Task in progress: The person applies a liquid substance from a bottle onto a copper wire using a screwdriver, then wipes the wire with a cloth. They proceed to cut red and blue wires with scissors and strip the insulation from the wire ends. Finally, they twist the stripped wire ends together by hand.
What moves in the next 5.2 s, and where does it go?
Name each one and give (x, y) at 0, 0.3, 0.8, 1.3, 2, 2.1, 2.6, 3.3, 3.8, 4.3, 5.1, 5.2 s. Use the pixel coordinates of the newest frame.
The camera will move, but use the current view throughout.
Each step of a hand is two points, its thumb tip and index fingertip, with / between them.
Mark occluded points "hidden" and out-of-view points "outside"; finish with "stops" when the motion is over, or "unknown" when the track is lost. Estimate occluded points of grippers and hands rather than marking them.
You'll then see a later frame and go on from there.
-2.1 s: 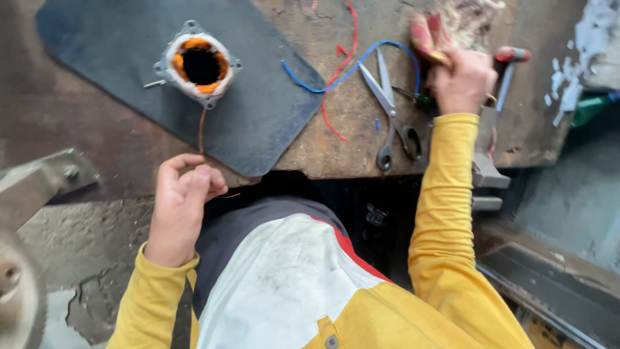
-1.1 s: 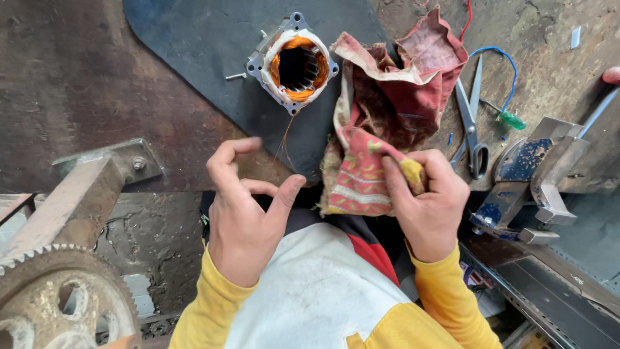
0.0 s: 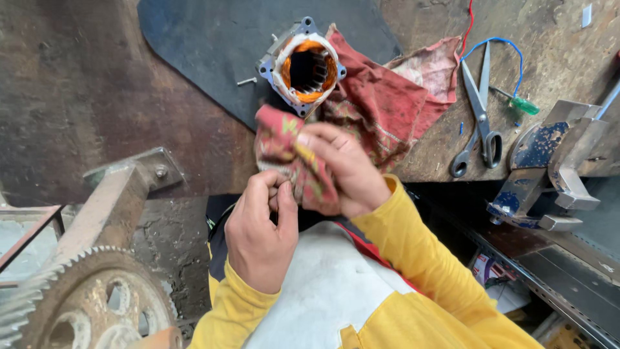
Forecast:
red patterned cloth: (358, 116) (364, 123) (365, 119) (365, 118) (375, 110) (369, 118) outside outside stops
red insulated wire: (470, 24) (470, 24) (470, 24) (470, 24) (470, 24) (470, 24) (470, 24) (470, 24) (417, 116) (437, 133) (439, 138) (452, 154)
blue insulated wire: (506, 42) (506, 42) (506, 42) (506, 42) (506, 42) (506, 42) (506, 42) (506, 42) (406, 126) (400, 137) outside (342, 3)
left hand: (287, 187)/(281, 182) (287, 190)/(281, 182) (284, 195)/(283, 187) (294, 201)/(291, 189) (300, 203)/(300, 180) (288, 179)/(282, 160) (341, 170)/(342, 168) (281, 129)/(264, 103) (318, 68)/(305, 5) (389, 194)/(388, 174) (575, 20)/outside (536, 111)/(615, 22)
right hand: (310, 144)/(299, 146) (297, 154)/(291, 155) (297, 154)/(288, 148) (303, 151)/(294, 144) (305, 155)/(292, 157) (320, 190)/(310, 190) outside/(607, 161) (488, 74)/(488, 53) (439, 125)/(439, 113) (484, 118)/(486, 100) (526, 154)/(539, 137) (504, 173)/(520, 155)

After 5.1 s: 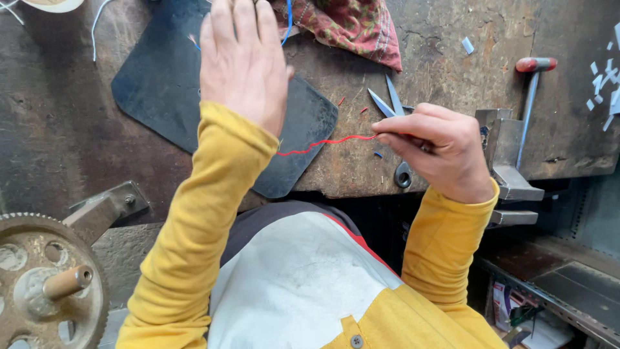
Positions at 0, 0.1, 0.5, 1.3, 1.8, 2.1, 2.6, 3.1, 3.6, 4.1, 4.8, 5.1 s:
red insulated wire: (327, 142) (330, 149) (260, 222) (283, 164) (253, 172) (258, 188) (222, 199) (267, 167) (260, 166) (256, 163) (257, 153) (255, 152)
blue insulated wire: (289, 24) (233, 62) stops
left hand: (313, 38)/outside (326, 95)/(312, 33) (252, 232)/(247, 210) (253, 158)/(260, 139) (257, 165)/(263, 159) (265, 182)/(266, 184) (224, 199)/(221, 177) (259, 162)/(257, 156) (267, 156)/(265, 145) (267, 149)/(265, 142) (265, 150)/(259, 142) (263, 146)/(256, 140)
right hand: (380, 138)/(379, 122) (359, 152)/(358, 135) (295, 206)/(302, 187) (261, 157)/(257, 150) (280, 197)/(277, 196) (283, 178)/(275, 171) (276, 158)/(273, 159) (279, 169)/(276, 165) (281, 161)/(279, 161) (283, 158)/(281, 161) (274, 140)/(273, 131) (276, 163)/(273, 159)

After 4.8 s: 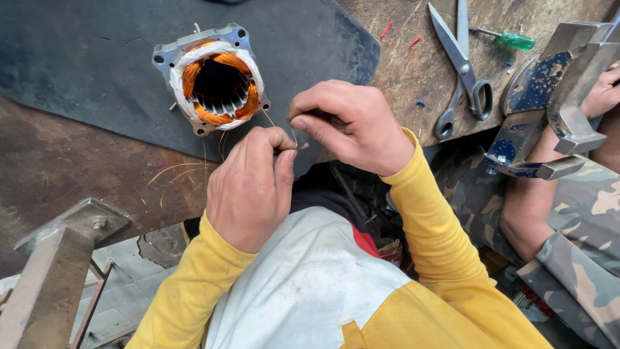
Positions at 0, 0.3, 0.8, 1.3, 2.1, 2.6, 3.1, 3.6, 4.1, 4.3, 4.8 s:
red insulated wire: (277, 153) (274, 153) (269, 152) (263, 151) (266, 158) (267, 161) (260, 166) stops
left hand: (292, 156)/(283, 147) (290, 154)/(279, 146) (289, 152)/(281, 141) (280, 148)/(268, 140) (286, 157)/(277, 144) (280, 158)/(270, 147) (277, 160)/(269, 148) (279, 161)/(272, 150) (278, 162)/(271, 152) stops
right hand: (301, 132)/(299, 120) (304, 162)/(299, 155) (309, 148)/(297, 133) (300, 157)/(296, 149) (303, 150)/(298, 137) (295, 151)/(299, 142) (288, 152)/(288, 144) (299, 182)/(301, 175) (297, 166)/(300, 158) (287, 168)/(287, 161) (295, 179)/(295, 173)

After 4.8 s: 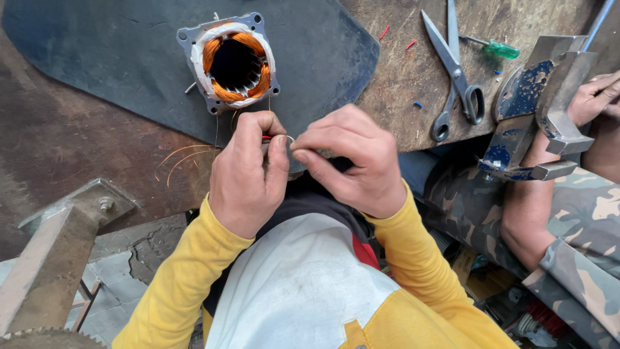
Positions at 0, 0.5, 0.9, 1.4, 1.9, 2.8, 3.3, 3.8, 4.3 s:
right hand: (298, 151)/(299, 142) (296, 130)/(295, 123) (299, 156)/(299, 147) (299, 156)/(301, 145) (289, 132)/(291, 122) (286, 128)/(286, 118) (290, 153)/(288, 143) (294, 151)/(295, 140) (284, 130)/(280, 118)

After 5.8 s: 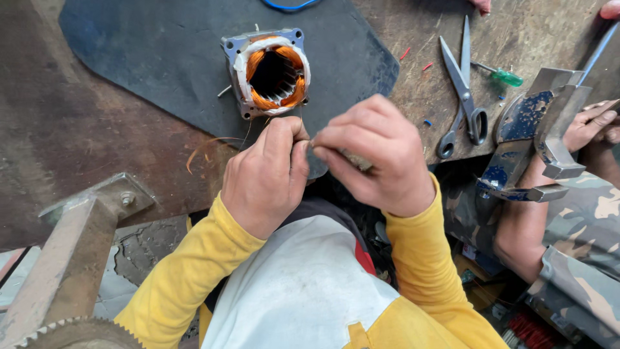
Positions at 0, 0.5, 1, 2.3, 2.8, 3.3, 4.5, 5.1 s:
red insulated wire: hidden (291, 139) (308, 130) (298, 126) (293, 140) (315, 143) (312, 139) (309, 140)
metal scissors with dark handles: (465, 95) (465, 95) (451, 89) (335, 153) (399, 92) stops
left hand: (304, 145)/(299, 133) (301, 144)/(294, 134) (314, 147)/(305, 128) (314, 147)/(302, 135) (301, 148)/(302, 135) (307, 151)/(312, 140) (306, 152)/(308, 135) (300, 147)/(302, 136)
right hand: (320, 150)/(320, 140) (342, 131)/(342, 121) (450, 104)/(464, 75) (329, 146)/(331, 143) (353, 101)/(368, 75) (319, 154)/(328, 136) (322, 144)/(328, 136) (319, 152)/(319, 133)

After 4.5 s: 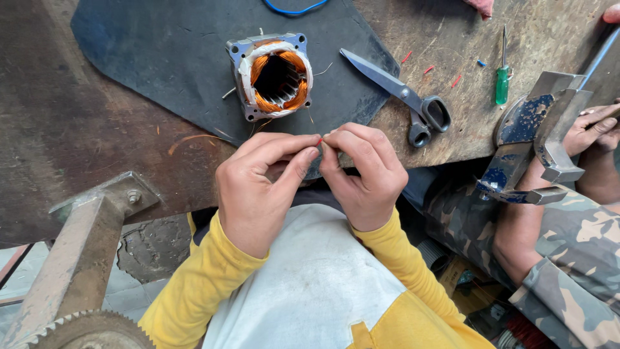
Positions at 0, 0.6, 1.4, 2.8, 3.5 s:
red insulated wire: (319, 142) (315, 141) (323, 181) outside hidden
left hand: (311, 151)/(313, 134) (305, 146)/(307, 135) (295, 162)/(287, 151) outside outside
right hand: (326, 143)/(333, 135) (323, 151)/(324, 133) (309, 143)/(306, 136) outside outside

